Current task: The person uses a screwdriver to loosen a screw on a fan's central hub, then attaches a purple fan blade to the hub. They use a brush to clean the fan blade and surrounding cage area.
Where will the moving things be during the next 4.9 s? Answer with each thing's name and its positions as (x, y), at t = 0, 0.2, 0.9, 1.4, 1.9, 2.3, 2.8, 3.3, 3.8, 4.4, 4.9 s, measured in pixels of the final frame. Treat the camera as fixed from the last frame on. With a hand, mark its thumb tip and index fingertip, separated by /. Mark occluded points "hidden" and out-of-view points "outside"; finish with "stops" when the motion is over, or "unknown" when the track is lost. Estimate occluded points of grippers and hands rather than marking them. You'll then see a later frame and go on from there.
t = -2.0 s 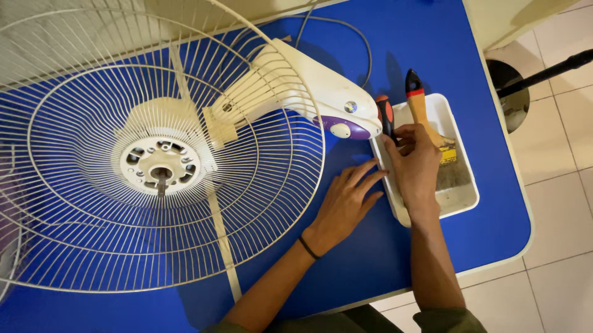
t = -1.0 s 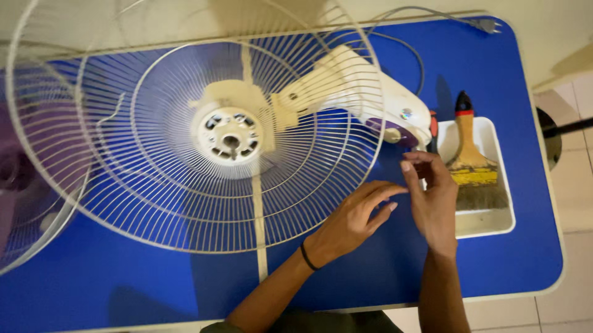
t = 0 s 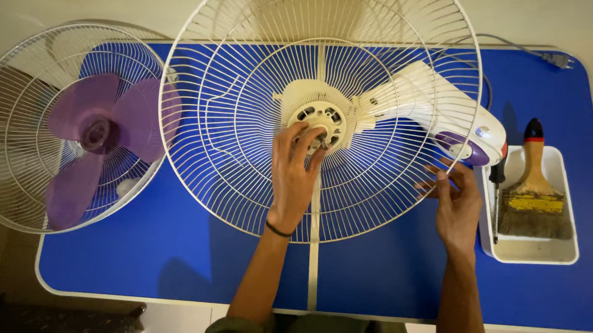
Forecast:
left hand: (329, 151)/(321, 131) (323, 148)/(324, 135) (315, 142)/(321, 127) (329, 145)/(316, 135) (319, 152)/(328, 138) (326, 152)/(323, 139) (322, 158)/(307, 131) (318, 157)/(300, 130) (317, 154)/(303, 127) (320, 153)/(303, 125) (296, 167)/(296, 153)
right hand: (441, 173)/(444, 162) (445, 172)/(446, 160) (447, 168)/(448, 153) (445, 169)/(446, 157) (444, 170)/(444, 162) (443, 172)/(444, 162) (431, 171)/(477, 155) (328, 162)/(331, 126) (327, 148)/(328, 135) (331, 150)/(328, 136) (309, 161)/(321, 162)

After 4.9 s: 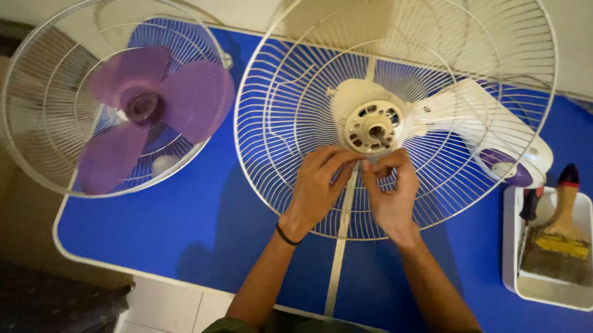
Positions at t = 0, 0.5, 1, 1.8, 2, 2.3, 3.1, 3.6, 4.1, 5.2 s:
purple three-blade fan propeller: (142, 106) (142, 106) (142, 106) (142, 106) (155, 117) (133, 109) (110, 113) (208, 139) (344, 155) (387, 148)
left hand: (353, 167)/(358, 153) (253, 178)/(255, 167) (196, 161)/(184, 141) (194, 156)/(188, 132) (200, 162)/(195, 134) (174, 153)/(169, 113) outside (79, 197)/(63, 168) (240, 170)/(245, 144) (379, 166)/(386, 147)
right hand: (364, 163)/(378, 166) (278, 194)/(287, 186) (206, 194)/(206, 169) (230, 160)/(238, 145) (229, 149)/(232, 144) (202, 146)/(210, 138) (160, 153)/(163, 119) (239, 166)/(237, 144) (362, 179)/(367, 171) (394, 172)/(406, 167)

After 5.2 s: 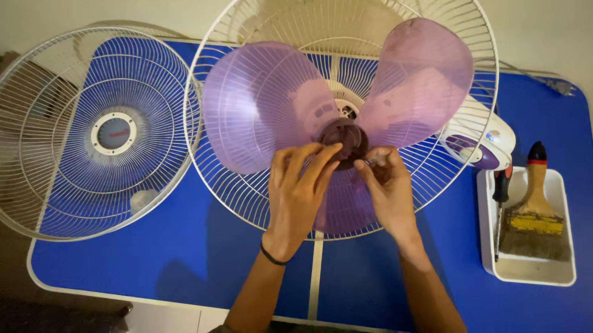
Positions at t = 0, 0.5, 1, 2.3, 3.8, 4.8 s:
wooden-handled paintbrush: (536, 205) (536, 205) (536, 205) (536, 205) (536, 205) (573, 201)
left hand: (334, 164)/(336, 144) (343, 158)/(344, 141) (348, 156)/(344, 138) (346, 152)/(348, 144) (423, 205)/(435, 192) (545, 247)/(560, 230)
right hand: (359, 165)/(369, 159) (360, 165)/(370, 158) (357, 160)/(366, 154) (363, 153)/(372, 153) (424, 199)/(425, 194) (566, 204)/outside

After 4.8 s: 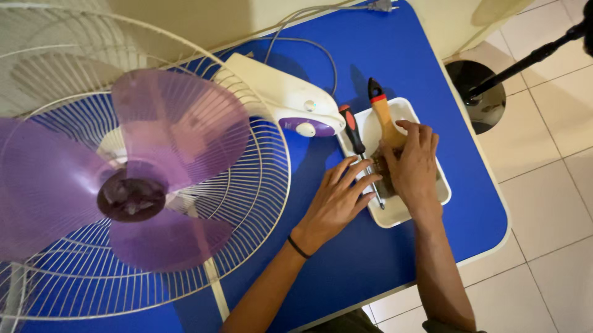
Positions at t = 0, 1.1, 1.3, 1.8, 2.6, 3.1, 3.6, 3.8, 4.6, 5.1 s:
wooden-handled paintbrush: (391, 135) (378, 157) (348, 179) (277, 203) (234, 215) (211, 233) (265, 187) (246, 198) (267, 169) (219, 235)
left hand: (373, 197)/(377, 177) (341, 209)/(326, 168) (300, 225)/(289, 189) (186, 243)/(165, 222) (149, 217)/(96, 193) (145, 226)/(97, 192) (142, 222)/(101, 193) (147, 220)/(103, 191) (142, 223)/(120, 198) (144, 226)/(110, 197)
right hand: (383, 143)/(400, 124) (369, 156)/(379, 142) (333, 178)/(335, 164) (264, 216)/(262, 183) (200, 218)/(198, 190) (184, 237)/(171, 214) (234, 183)/(240, 159) (216, 196)/(212, 170) (228, 166)/(230, 137) (189, 232)/(181, 209)

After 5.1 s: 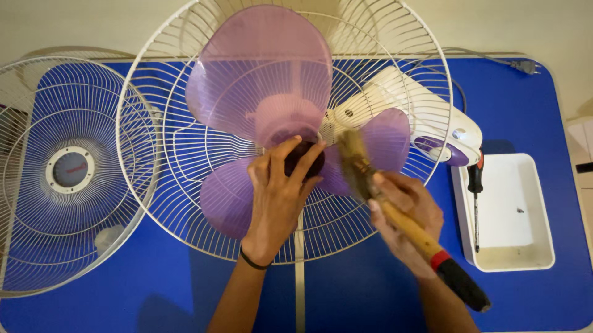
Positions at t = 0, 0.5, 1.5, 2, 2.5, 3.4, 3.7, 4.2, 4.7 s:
wooden-handled paintbrush: (394, 213) (383, 230) (389, 220) (470, 178) (443, 182) (452, 191) (390, 217) (468, 171) (386, 215)
right hand: (370, 200)/(379, 178) (356, 220)/(367, 199) (366, 213)/(376, 189) (441, 163)/(463, 141) (411, 171)/(427, 144) (427, 176)/(447, 151) (366, 200)/(383, 173) (435, 153)/(454, 129) (363, 201)/(373, 175)

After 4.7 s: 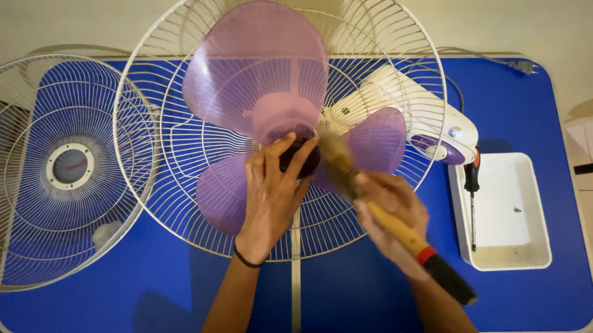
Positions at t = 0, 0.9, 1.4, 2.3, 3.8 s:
wooden-handled paintbrush: (380, 213) (415, 187) (415, 182) (430, 184) (396, 202)
right hand: (357, 199)/(367, 173) (390, 174)/(402, 146) (383, 171)/(394, 144) (407, 172)/(414, 150) (374, 196)/(380, 183)

